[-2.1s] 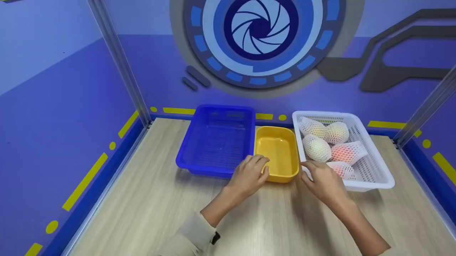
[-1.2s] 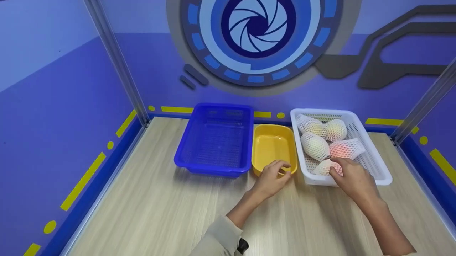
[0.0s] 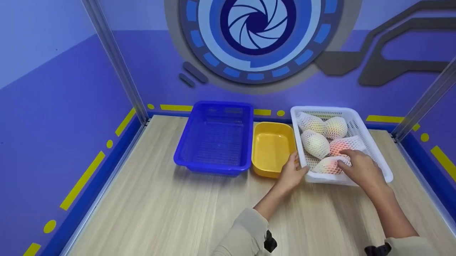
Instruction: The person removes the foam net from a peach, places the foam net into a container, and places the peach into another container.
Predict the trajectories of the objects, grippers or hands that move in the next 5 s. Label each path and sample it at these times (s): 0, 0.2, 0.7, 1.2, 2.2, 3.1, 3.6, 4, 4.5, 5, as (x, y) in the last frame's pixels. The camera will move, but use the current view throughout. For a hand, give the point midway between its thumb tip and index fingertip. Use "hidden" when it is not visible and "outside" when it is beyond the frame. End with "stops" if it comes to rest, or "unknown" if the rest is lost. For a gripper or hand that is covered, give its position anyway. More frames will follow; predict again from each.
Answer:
red and yellow peach: (332, 166) (332, 166) (331, 166) (328, 165) (327, 164) (329, 160) (329, 155) stops
white foam net: (330, 166) (330, 166) (329, 166) (325, 165) (323, 164) (325, 161) (326, 156) stops
left hand: (305, 160) (307, 161) (310, 165) (310, 166) (310, 167) (310, 167) (310, 167) (310, 168) (310, 167) (301, 159)
right hand: (340, 159) (340, 160) (334, 162) (326, 166) (323, 168) (328, 161) (329, 155) (330, 155) (331, 155) (327, 157)

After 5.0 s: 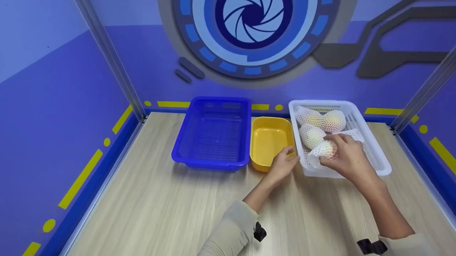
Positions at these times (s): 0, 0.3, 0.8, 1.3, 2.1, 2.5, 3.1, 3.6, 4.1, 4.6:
red and yellow peach: (327, 149) (321, 154) (308, 167) (289, 181) (276, 189) (279, 188) (282, 188) stops
white foam net: (323, 151) (319, 154) (304, 170) (287, 184) (275, 191) (279, 189) (282, 189) (280, 187) stops
left hand: (299, 154) (294, 152) (289, 157) (280, 160) (270, 168) (265, 172) (257, 177) (253, 177) stops
right hand: (326, 151) (320, 155) (305, 168) (287, 179) (275, 183) (282, 180) (287, 178) (289, 177) (292, 176) (295, 177)

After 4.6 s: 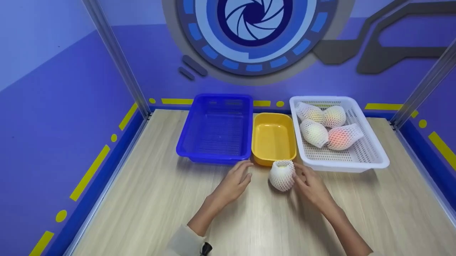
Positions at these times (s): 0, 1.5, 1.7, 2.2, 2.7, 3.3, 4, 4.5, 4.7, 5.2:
red and yellow peach: (282, 178) (280, 176) (279, 177) (281, 180) (280, 182) (280, 176) (280, 168) (277, 168) (276, 169) (273, 171)
white foam net: (282, 176) (278, 175) (277, 177) (278, 179) (277, 182) (279, 176) (278, 168) (276, 168) (275, 169) (274, 171)
left hand: (255, 170) (260, 182) unknown
right hand: (296, 170) (274, 173) (274, 177) (276, 181) (276, 184) (278, 176) (279, 165) stops

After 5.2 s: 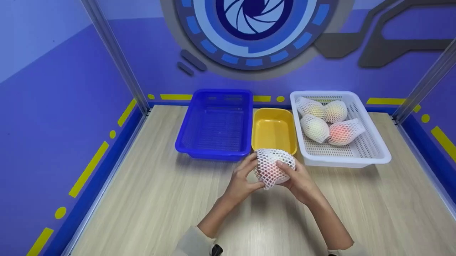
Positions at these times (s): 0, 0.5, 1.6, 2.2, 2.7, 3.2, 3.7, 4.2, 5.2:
red and yellow peach: (273, 167) (271, 168) (266, 172) (259, 169) (253, 166) (244, 162) (230, 150) (219, 141) (214, 132)
white foam net: (274, 167) (274, 168) (274, 170) (275, 169) (276, 167) (281, 164) (284, 163) (286, 156) (277, 136)
left hand: (267, 175) (270, 175) (266, 176) (262, 174) (257, 171) (251, 166) (237, 154) (226, 143) (218, 135)
right hand: (279, 161) (279, 162) (280, 166) (281, 168) (285, 166) (290, 165) (294, 165) (297, 159) (287, 138)

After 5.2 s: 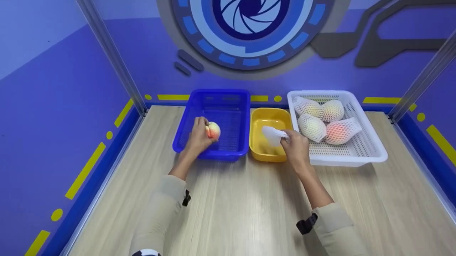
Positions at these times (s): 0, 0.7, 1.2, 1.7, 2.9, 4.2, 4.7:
red and yellow peach: (212, 132) (212, 128) (210, 137) (209, 139) (201, 130) stops
white foam net: (274, 136) (269, 125) (264, 139) stops
left hand: (216, 135) (219, 133) (218, 139) (214, 136) (219, 129) (243, 150) (254, 155)
right hand: (284, 138) (276, 129) (269, 146) (261, 151) (292, 142) (330, 150) (341, 148)

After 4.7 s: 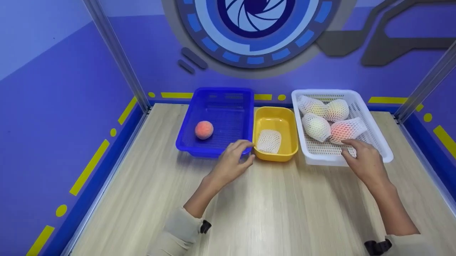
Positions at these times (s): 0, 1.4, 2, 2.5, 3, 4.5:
pink peach in foam net: (344, 131) (344, 131) (342, 131) (340, 134) (336, 135) (341, 129)
left hand: (257, 154) (297, 155) (304, 143) (309, 147) stops
right hand: (346, 148) (358, 138) (356, 128) (349, 134) (336, 132) (342, 130)

